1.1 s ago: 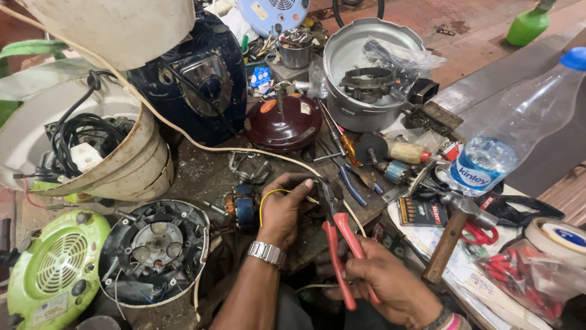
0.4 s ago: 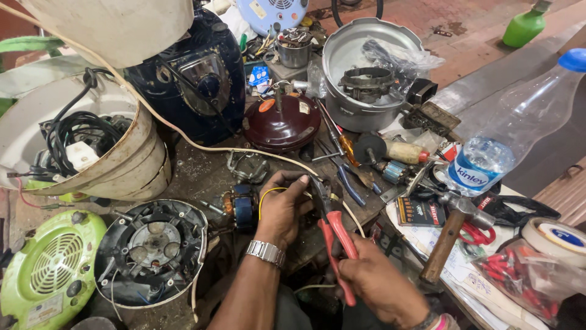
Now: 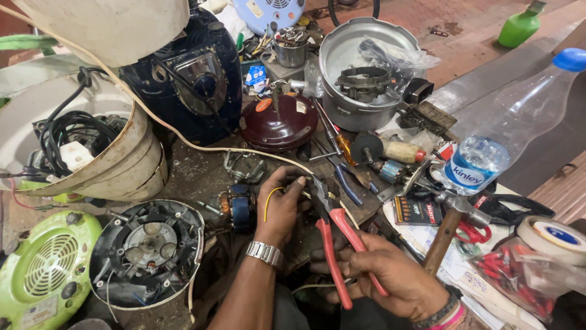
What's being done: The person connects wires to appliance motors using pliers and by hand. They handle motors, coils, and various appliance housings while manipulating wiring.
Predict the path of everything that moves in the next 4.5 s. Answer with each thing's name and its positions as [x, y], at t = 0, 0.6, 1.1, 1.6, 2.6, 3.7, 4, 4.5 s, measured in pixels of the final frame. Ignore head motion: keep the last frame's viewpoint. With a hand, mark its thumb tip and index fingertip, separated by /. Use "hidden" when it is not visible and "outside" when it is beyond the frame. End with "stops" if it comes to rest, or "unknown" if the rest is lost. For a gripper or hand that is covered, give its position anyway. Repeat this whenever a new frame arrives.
red-handled pliers: [331, 223] [331, 224] [329, 221] [344, 224] hidden [344, 188] [345, 187] [369, 183]
motor stator coil with yellow wire: [300, 195] [300, 196] [299, 196] [299, 191] [312, 194] [319, 196] stops
left hand: [304, 179]/[305, 173] [303, 180]/[303, 174] [306, 186]/[309, 177] [299, 172]/[296, 170] [311, 180]/[307, 173] [318, 188]/[311, 185] [313, 184]/[304, 188] [311, 180]/[303, 185]
right hand: [346, 259]/[326, 238] [345, 263]/[327, 236] [355, 268]/[335, 242] [361, 264]/[335, 235] [313, 175]/[308, 166] [364, 206]/[359, 188] [374, 219]/[367, 192] [383, 210]/[379, 209]

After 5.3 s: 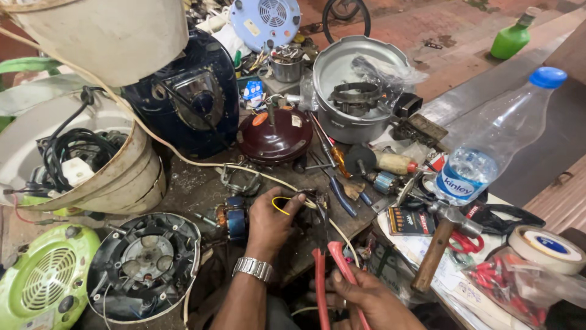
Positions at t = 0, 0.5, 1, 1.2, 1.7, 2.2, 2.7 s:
red-handled pliers: [328, 255] [322, 255] [322, 256] [320, 257] [315, 255] [321, 254] [321, 257]
right hand: [335, 274]/[323, 269] [324, 274]/[318, 260] [322, 277]/[319, 261] [315, 278]/[314, 262] [309, 282]/[309, 263] [322, 278]/[314, 266] [320, 281]/[316, 266]

